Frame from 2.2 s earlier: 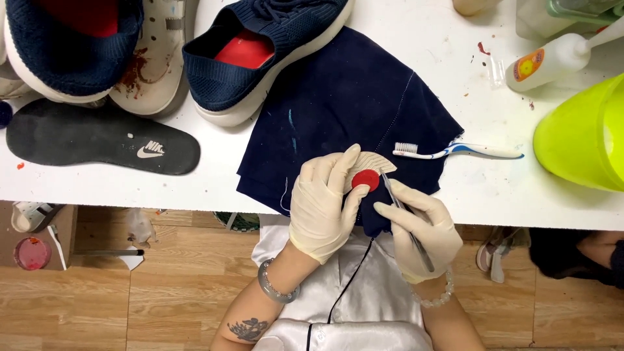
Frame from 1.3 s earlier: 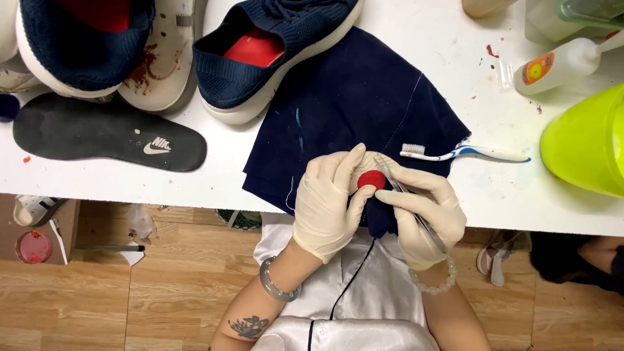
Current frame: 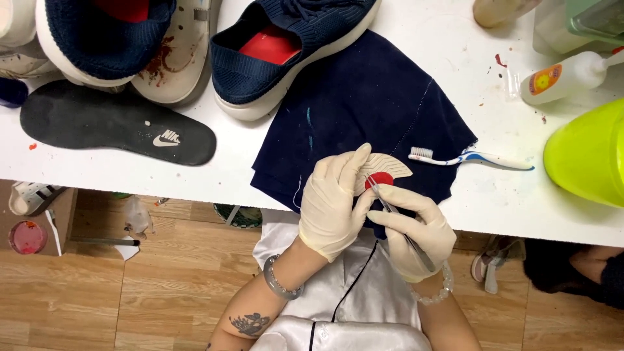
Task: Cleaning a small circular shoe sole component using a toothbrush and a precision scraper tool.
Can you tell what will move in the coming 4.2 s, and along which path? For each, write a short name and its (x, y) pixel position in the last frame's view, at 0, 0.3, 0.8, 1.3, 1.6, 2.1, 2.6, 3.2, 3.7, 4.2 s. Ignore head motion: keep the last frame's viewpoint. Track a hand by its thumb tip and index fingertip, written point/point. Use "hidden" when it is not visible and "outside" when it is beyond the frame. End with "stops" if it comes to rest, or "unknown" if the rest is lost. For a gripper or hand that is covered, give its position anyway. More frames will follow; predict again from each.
round white sole piece with red dot: (382, 173) (384, 172) (383, 172) (383, 172) (384, 172) (382, 173) (382, 174) (385, 176) (392, 190) (394, 189)
metal tweezers: (401, 224) (396, 224) (397, 224) (398, 223) (397, 222) (530, 170) (495, 110) stops
blue and white toothbrush: (472, 156) (472, 156) (472, 156) (472, 156) (472, 156) (472, 156) (469, 152) (497, 181) (456, 224) (427, 222)
left hand: (374, 190)/(367, 147) (370, 191)/(368, 148) (371, 192)/(369, 148) (372, 191)/(369, 147) (374, 192)/(370, 148) (381, 185)/(367, 148) (379, 187)/(368, 149) (391, 195)/(375, 150) (391, 199)/(384, 172) (393, 202)/(382, 171)
right hand: (381, 211)/(370, 215) (378, 211)/(367, 216) (380, 209)/(368, 214) (378, 208)/(368, 212) (379, 206)/(368, 212) (534, 132)/(520, 117) (464, 169)/(464, 145) (495, 179)/(493, 158) (459, 222)/(458, 207) (434, 222)/(430, 209)

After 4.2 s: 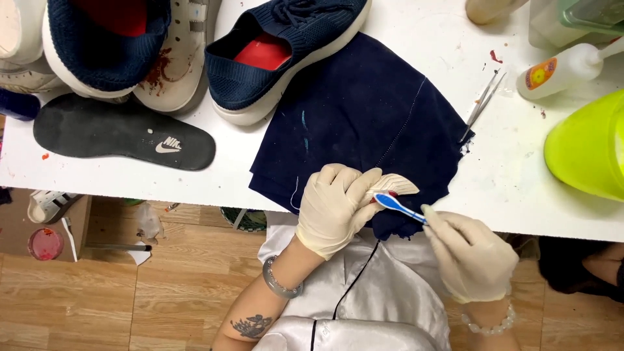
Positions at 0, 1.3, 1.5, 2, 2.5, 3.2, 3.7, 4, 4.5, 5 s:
round white sole piece with red dot: (390, 188) (394, 201) (394, 202) (396, 197) (389, 205) (382, 203) (381, 209) (381, 213) stops
blue and white toothbrush: (425, 220) (438, 221) (457, 217) (480, 233) (487, 239) (459, 231) (446, 231) (452, 239) (450, 241) (442, 238)
left hand: (389, 201)/(378, 171) (400, 238)/(380, 179) (407, 236)/(378, 180) (376, 208)/(412, 204) (378, 219)/(411, 193) (396, 222)/(389, 195) (399, 212)/(375, 198) (390, 213)/(371, 200) stops
right hand: (433, 220)/(427, 207) (446, 224)/(437, 209) (451, 220)/(447, 202) (465, 227)/(459, 219) (470, 235)/(470, 221) (461, 236)/(458, 217) (460, 239)/(448, 219) (468, 240)/(453, 229) (457, 243)/(448, 228) (451, 240)/(439, 229)

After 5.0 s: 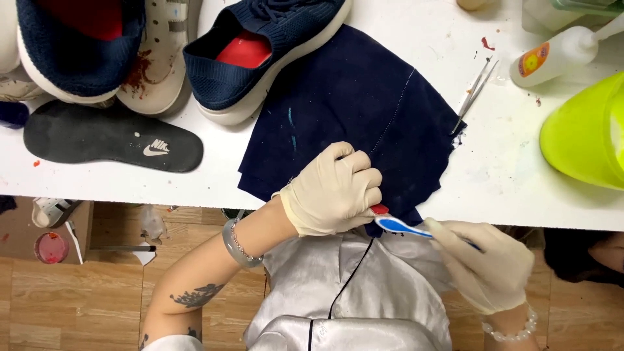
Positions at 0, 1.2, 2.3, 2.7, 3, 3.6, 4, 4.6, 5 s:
round white sole piece with red dot: (374, 212) (371, 223) (386, 224) (383, 212) (339, 210) hidden hidden (346, 199) (344, 201)
blue and white toothbrush: (433, 235) (476, 232) (512, 176) (515, 164) (532, 175) stops
navy blue cloth: (350, 122) (350, 122) (350, 122) (350, 122) (350, 122) (329, 133) (329, 141) (329, 137) (333, 133)
left hand: (381, 209)/(361, 197) (370, 207)/(367, 207) (382, 244)/(387, 220) (384, 245)/(391, 219) (310, 191)/(335, 182) (387, 159)/(389, 96) (442, 221)/(398, 143) (314, 154)/(344, 110) (289, 153)/(347, 111)
right hand: (444, 236)/(431, 225) (472, 233)/(479, 218) (514, 187)/(509, 168) (513, 177)/(518, 145) (435, 197)/(415, 168) (398, 184)/(393, 148) (429, 170)/(438, 106) (451, 159)/(458, 107) (447, 161)/(448, 109)

